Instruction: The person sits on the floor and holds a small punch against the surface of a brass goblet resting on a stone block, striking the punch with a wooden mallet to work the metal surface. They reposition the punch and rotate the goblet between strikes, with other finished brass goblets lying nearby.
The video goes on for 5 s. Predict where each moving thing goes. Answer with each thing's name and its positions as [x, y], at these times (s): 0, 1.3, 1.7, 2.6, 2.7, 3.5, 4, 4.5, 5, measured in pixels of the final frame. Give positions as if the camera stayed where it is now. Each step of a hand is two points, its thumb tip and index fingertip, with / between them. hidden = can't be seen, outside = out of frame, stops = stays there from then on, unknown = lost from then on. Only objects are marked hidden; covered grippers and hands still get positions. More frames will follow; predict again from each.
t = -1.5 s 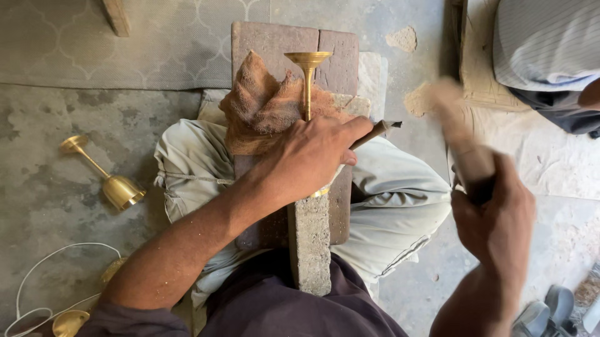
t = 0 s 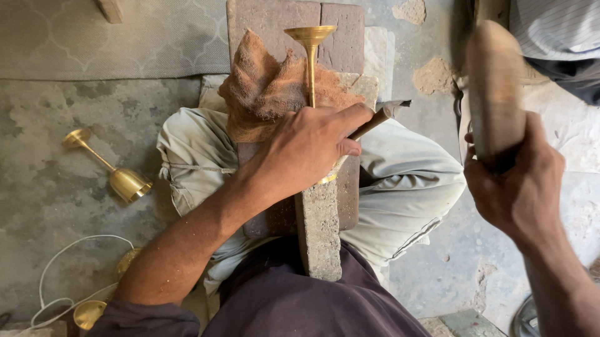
wooden mallet stick: [498, 108] [451, 127] [453, 125] [481, 113] [459, 102] [358, 20] [367, 41] [382, 96] [385, 101]
small metal punch: [366, 126] [366, 130] [362, 132] [284, 118] [280, 119] [290, 126] [294, 128] [297, 138] [307, 145]
left hand: [362, 144]/[366, 122] [364, 151]/[371, 117] [361, 153]/[363, 122] [304, 126]/[290, 116] [302, 130]/[290, 117] [305, 137]/[292, 134] [310, 139]/[299, 133] [310, 145]/[302, 142] [318, 148]/[313, 139]
right hand: [476, 147]/[494, 123] [462, 138]/[461, 114] [470, 139]/[468, 111] [477, 155]/[499, 113] [484, 135]/[492, 92] [421, 64]/[400, 1] [434, 57]/[417, 18] [437, 81]/[425, 64] [447, 109]/[434, 57]

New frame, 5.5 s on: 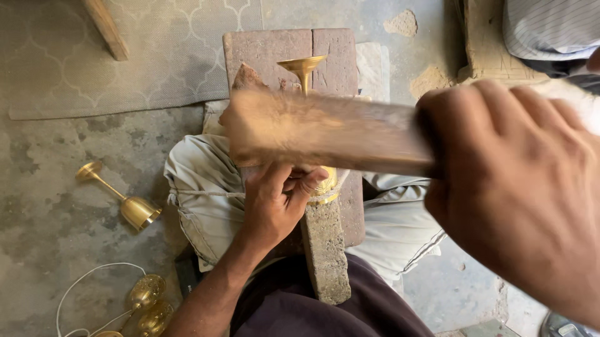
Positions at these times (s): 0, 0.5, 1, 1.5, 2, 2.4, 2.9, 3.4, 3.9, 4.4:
wooden mallet stick: [366, 136] [392, 148] [429, 137] [475, 98] [433, 90] [451, 77] [449, 83] [481, 51] [442, 104] [438, 96]
small metal punch: hidden hidden hidden [324, 134] [337, 140] [335, 138] [331, 135] [328, 134] [325, 134] [321, 132]
left hand: [319, 176]/[309, 162] [328, 177]/[320, 163] [345, 177]/[331, 163] [337, 153]/[330, 119] [347, 158]/[333, 143] [346, 154]/[328, 140] [341, 153]/[331, 133] [338, 152]/[325, 137] [336, 151]/[334, 121] [333, 149]/[324, 136]
right hand: [439, 158]/[433, 110] [446, 155]/[437, 110] [467, 149]/[456, 109] [480, 147]/[516, 106] [455, 117]/[454, 81] [469, 103]/[467, 67] [486, 108]/[485, 62] [489, 108]/[504, 75] [496, 120]/[481, 84] [496, 106]/[484, 71]

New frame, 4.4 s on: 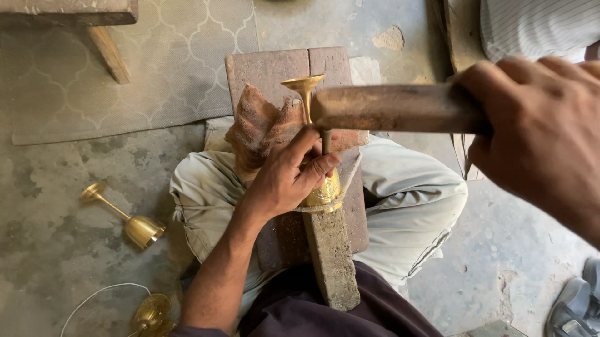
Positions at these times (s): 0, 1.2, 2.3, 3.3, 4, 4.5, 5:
wooden mallet stick: [431, 109] [434, 105] [429, 121] [442, 246] [355, 172] [386, 154] [454, 185]
small metal punch: [326, 145] [324, 146] [321, 153] [267, 253] [261, 268] [266, 211] [365, 129]
left hand: [339, 161]/[329, 149] [333, 162]/[326, 150] [330, 166]/[323, 149] [278, 259]/[272, 239] [274, 275]/[269, 253] [288, 226]/[275, 200] [366, 154]/[358, 131]
right hand: [483, 116]/[470, 86] [484, 115]/[465, 83] [485, 131]/[467, 98] [422, 245]/[419, 237] [343, 206]/[358, 185] [371, 187]/[377, 165] [429, 207]/[438, 192]

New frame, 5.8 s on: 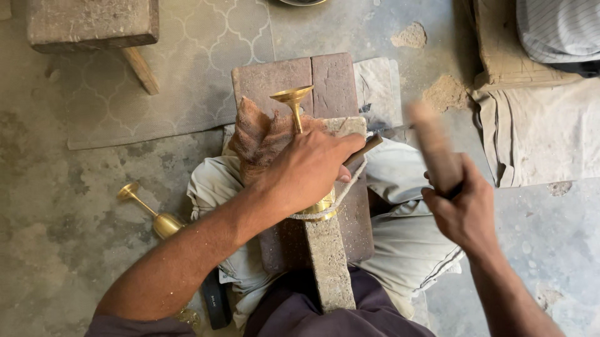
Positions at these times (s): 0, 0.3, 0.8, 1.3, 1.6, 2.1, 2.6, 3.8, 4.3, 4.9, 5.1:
wooden mallet stick: [441, 161] [462, 142] [437, 156] [423, 129] [411, 117] [486, 174] [442, 189] [522, 190] [434, 148] [423, 95] [450, 89]
small metal punch: [362, 152] [354, 156] [346, 157] [320, 165] [308, 171] [339, 157] [346, 172] [344, 140] [359, 147] [326, 146] [342, 147]
left hand: [351, 165]/[352, 154] [343, 174]/[345, 154] [337, 176]/[340, 147] [328, 186]/[317, 158] [321, 187]/[306, 170] [337, 180]/[338, 151] [338, 186]/[351, 163] [347, 161]/[336, 140] [349, 161]/[350, 148] [338, 169]/[318, 152] [343, 171]/[333, 151]
right hand: [429, 188]/[441, 162] [435, 187]/[448, 162] [450, 170]/[450, 143] [434, 147]/[439, 128] [431, 152]/[426, 129] [473, 205]/[495, 188] [453, 202]/[471, 180] [472, 210]/[505, 190] [446, 166]/[452, 139] [460, 125]/[447, 90] [464, 134]/[455, 104]

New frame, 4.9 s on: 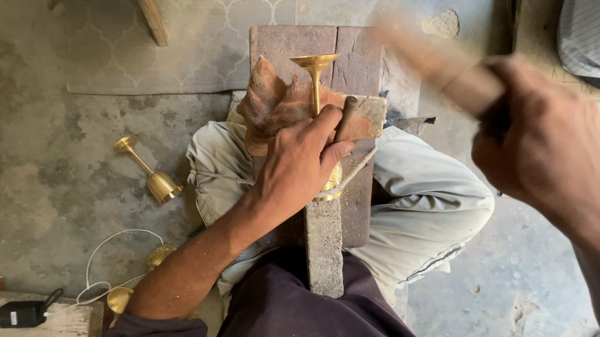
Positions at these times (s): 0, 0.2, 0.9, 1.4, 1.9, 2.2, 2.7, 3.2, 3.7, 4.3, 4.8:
wooden mallet stick: [459, 80] [489, 78] [463, 121] [486, 120] [458, 113] [431, 53] [377, 98] [373, 97] [397, 104] [503, 108] [483, 109]
small metal punch: [344, 122] [361, 125] [361, 134] [338, 118] [359, 132] [324, 125] [303, 145] [298, 150] [311, 149] [354, 140] [339, 126]
left hand: [352, 148]/[335, 126] [357, 150]/[350, 127] [358, 159]/[358, 129] [346, 147]/[333, 127] [353, 149]/[351, 131] [338, 149]/[317, 131] [323, 153]/[307, 154] [319, 156]/[305, 158] [328, 157]/[312, 154] [352, 164]/[347, 135] [343, 152]/[333, 126]
right hand: [493, 118]/[488, 76] [493, 130]/[491, 94] [471, 141]/[471, 113] [506, 144]/[511, 120] [478, 131]/[496, 98] [462, 101]/[445, 72] [440, 92]/[403, 51] [449, 102]/[417, 51] [460, 109]/[439, 59] [487, 151]/[507, 115] [498, 132]/[507, 102]

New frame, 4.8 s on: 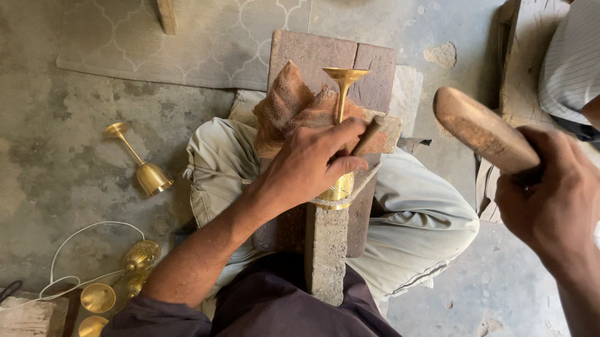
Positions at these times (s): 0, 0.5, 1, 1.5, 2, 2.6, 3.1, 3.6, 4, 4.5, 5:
wooden mallet stick: [497, 140] [465, 137] [461, 116] [423, 61] [377, 126] [472, 140] [471, 163] [527, 153] [453, 130] [431, 47] [491, 104]
small metal punch: [365, 140] [372, 147] [365, 143] [336, 148] [315, 170] [364, 157] [357, 147] [365, 151] [346, 148] [323, 139] [373, 132]
left hand: [366, 167]/[359, 140] [369, 169]/[368, 136] [365, 169]/[359, 139] [350, 165]/[335, 150] [337, 175]/[323, 170] [363, 177]/[359, 155] [364, 169]/[353, 155] [365, 177]/[375, 143] [352, 164]/[342, 143] [346, 153]/[325, 153] [370, 160]/[362, 136]
right hand: [509, 164]/[521, 137] [493, 151]/[497, 126] [483, 130]/[484, 105] [471, 112]/[462, 72] [432, 122]/[415, 92] [510, 154]/[511, 121] [514, 183]/[509, 155] [506, 180]/[523, 154] [472, 135]/[471, 115] [457, 85]/[465, 41] [503, 143]/[488, 121]

